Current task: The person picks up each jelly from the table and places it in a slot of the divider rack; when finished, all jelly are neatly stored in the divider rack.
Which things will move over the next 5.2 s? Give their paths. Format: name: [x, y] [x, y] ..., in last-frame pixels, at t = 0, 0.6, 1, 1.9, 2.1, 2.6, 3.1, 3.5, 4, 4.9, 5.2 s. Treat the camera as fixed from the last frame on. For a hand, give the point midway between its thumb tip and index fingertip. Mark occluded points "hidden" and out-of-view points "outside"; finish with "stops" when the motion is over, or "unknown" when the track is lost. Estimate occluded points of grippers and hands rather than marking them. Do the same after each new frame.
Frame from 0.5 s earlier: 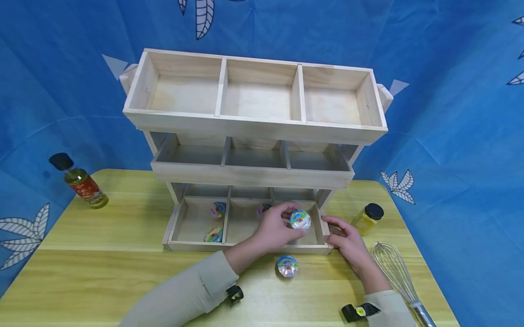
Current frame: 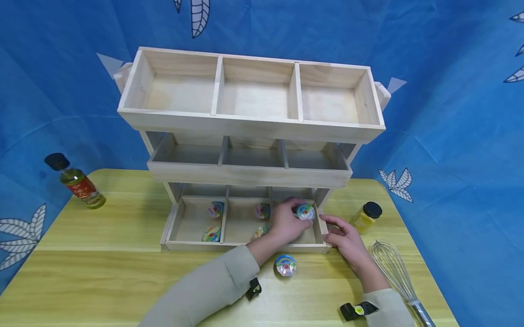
jelly cup with rainbow lid: [285, 265] [285, 265] [285, 265] [285, 265] [285, 265] [285, 265] [285, 265] [285, 266] [286, 266] [300, 263] [306, 243]
left hand: [309, 212] [308, 211] [308, 213] [306, 212] [303, 211] [292, 235] [284, 262] [289, 267] [293, 268] [306, 264] [312, 245]

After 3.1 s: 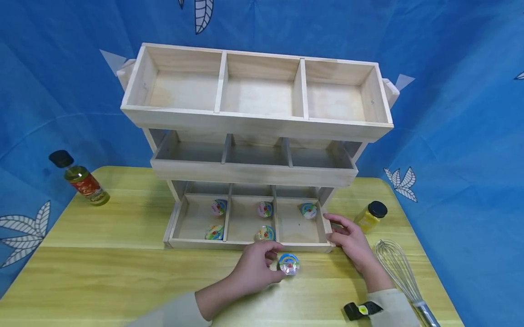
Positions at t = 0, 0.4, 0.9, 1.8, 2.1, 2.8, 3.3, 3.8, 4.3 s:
jelly cup with rainbow lid: [288, 264] [289, 265] [289, 265] [303, 262] [310, 243] [314, 220] [313, 227] [315, 234] [315, 233]
left hand: [287, 261] [292, 266] [296, 267] [309, 263] [316, 244] [320, 222] [319, 229] stops

